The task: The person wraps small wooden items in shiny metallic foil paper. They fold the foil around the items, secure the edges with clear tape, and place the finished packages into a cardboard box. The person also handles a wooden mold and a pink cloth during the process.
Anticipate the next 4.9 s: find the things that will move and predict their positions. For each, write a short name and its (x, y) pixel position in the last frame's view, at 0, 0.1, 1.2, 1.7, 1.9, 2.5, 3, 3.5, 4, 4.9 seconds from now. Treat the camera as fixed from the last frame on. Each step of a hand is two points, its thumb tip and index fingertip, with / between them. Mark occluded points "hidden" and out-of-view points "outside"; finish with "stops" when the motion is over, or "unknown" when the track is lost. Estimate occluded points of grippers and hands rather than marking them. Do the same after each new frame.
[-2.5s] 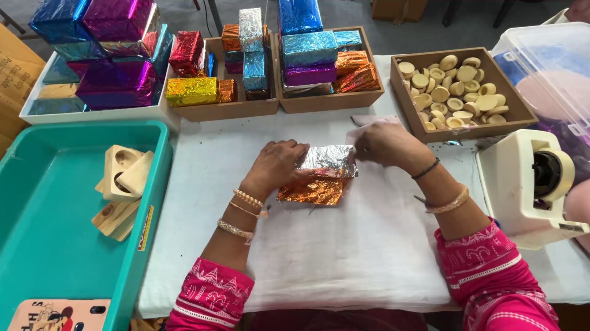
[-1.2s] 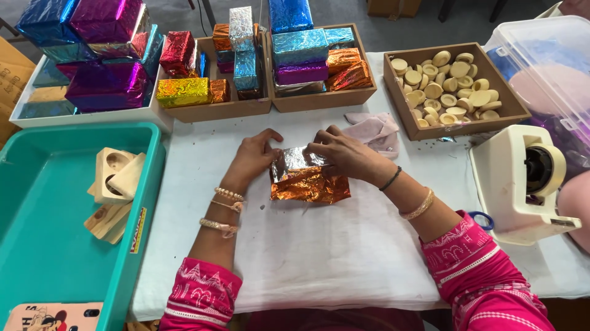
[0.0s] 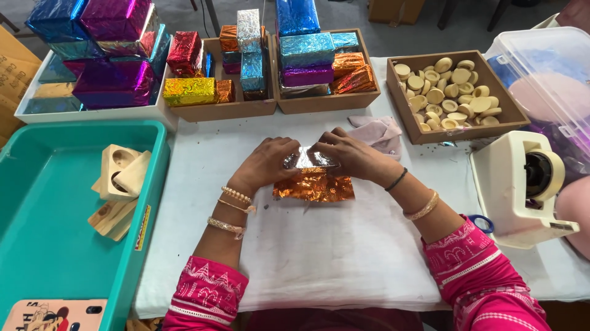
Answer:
small block wrapped in silver and orange foil: (313, 171) (312, 171) (314, 161) (315, 163) (317, 164) (319, 164) (315, 163) (308, 160) (305, 159) (314, 157)
left hand: (300, 173)/(293, 156) (300, 173)/(292, 156) (302, 173)/(293, 158) (302, 175)/(294, 159) (300, 174)/(294, 159) (301, 174)/(294, 158) (301, 172)/(293, 157) (297, 172)/(292, 159) (295, 166)/(286, 157) (307, 162)/(310, 159)
right hand: (329, 177)/(311, 152) (332, 175)/(311, 151) (338, 170)/(339, 165) (336, 176)/(333, 170) (341, 183)/(336, 174) (341, 187)/(342, 177) (324, 182)/(324, 173) (319, 156)/(328, 154) (318, 158)/(324, 154) (316, 156)/(323, 147)

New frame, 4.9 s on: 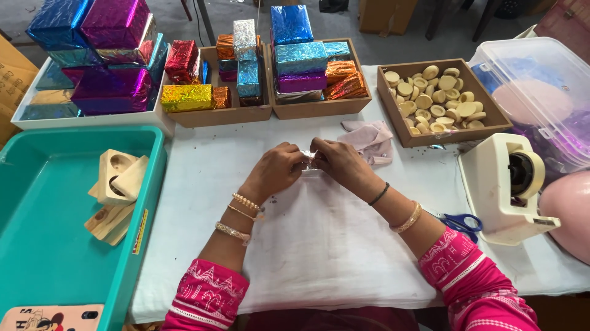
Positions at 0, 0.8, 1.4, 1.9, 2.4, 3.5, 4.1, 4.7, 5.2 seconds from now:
small block wrapped in silver and orange foil: (309, 161) (320, 162) stops
right hand: (311, 160)/(317, 152) (340, 159)/(342, 147) (336, 163)/(339, 144) (334, 166)/(337, 148) (338, 162)/(340, 148) (490, 188)/(494, 179) (535, 199)/(531, 202) (527, 206)/(526, 208) (538, 204)/(542, 209)

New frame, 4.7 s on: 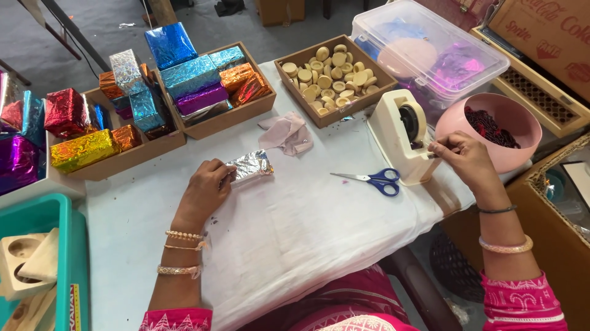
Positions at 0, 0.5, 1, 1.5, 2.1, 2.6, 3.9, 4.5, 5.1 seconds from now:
small block wrapped in silver and orange foil: (248, 166) (249, 166) (249, 167) (247, 168) (249, 169) (249, 170) (250, 170) (247, 169) (223, 148)
left hand: (231, 177)/(234, 169) (230, 178)/(234, 169) (230, 177)/(233, 169) (231, 177)/(233, 171) (233, 176)/(235, 172) (235, 177)/(234, 175) (233, 179)/(233, 177) (244, 190)/(229, 153) (231, 168)/(196, 138)
right hand: (433, 147)/(433, 149) (439, 143)/(444, 146) (439, 160)/(452, 155) (437, 165)/(444, 167) (395, 172)/(404, 165) (256, 155)/(258, 150) (245, 165)/(240, 149) (249, 121)/(259, 126) (240, 174)/(263, 180)

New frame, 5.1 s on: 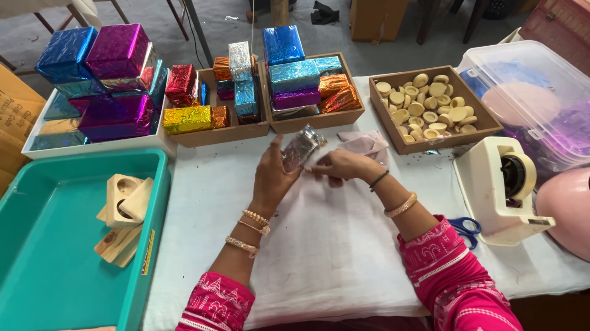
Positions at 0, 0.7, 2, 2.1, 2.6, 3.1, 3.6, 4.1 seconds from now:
small block wrapped in silver and orange foil: (301, 148) (311, 149) (314, 151) stops
left hand: (303, 169)/(282, 134) (308, 164)/(290, 139) (314, 136)/(316, 129) (314, 138)/(316, 130) (317, 138)/(319, 129) (318, 136)/(318, 133) (314, 134)/(315, 130) (300, 133)/(292, 131)
right hand: (309, 176)/(327, 188) (320, 155)/(322, 151) (317, 141)/(321, 132) (318, 137)/(321, 130) (320, 134)/(324, 120) (321, 144)/(328, 123) (319, 143)/(321, 131) (321, 143)/(314, 134)

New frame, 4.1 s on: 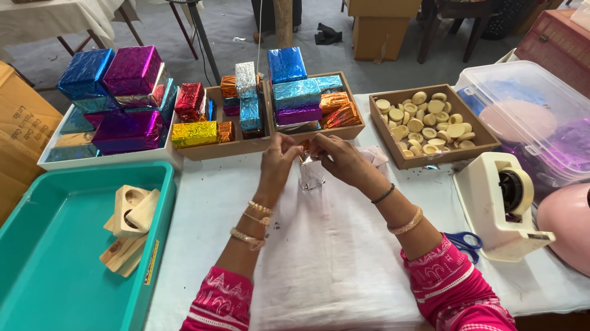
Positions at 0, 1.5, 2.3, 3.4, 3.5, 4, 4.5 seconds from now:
small block wrapped in silver and orange foil: (311, 166) (310, 151) (314, 153) (310, 154) (310, 154) (311, 162) (312, 165)
left hand: (300, 146)/(293, 144) (321, 168)/(314, 153) (321, 172)/(318, 153) (320, 173)/(315, 152) (319, 173)/(315, 152) (310, 165)/(305, 140) (306, 163)/(309, 153)
right hand: (320, 155)/(313, 147) (316, 148)/(315, 133) (312, 138)/(309, 132) (314, 148)/(311, 134) (314, 150)/(310, 134) (316, 157)/(311, 129) (314, 157)/(311, 135)

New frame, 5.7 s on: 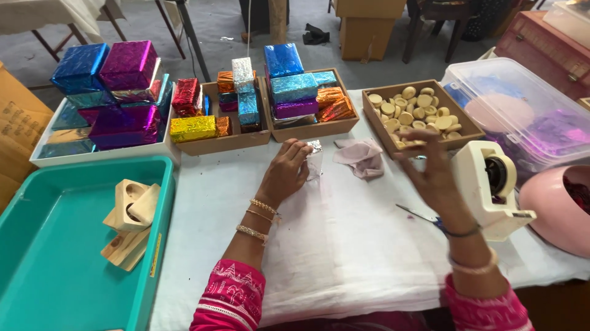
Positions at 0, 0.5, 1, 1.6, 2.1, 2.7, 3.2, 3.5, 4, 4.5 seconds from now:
right hand: (397, 157)/(408, 134) (530, 196)/(534, 191) (507, 197)/(514, 199) (517, 203)/(520, 206) (516, 224)/(526, 223) (501, 231)/(504, 234) (365, 163)/(369, 162) (309, 143)/(319, 142) (308, 144)/(316, 141) (309, 147)/(314, 138)

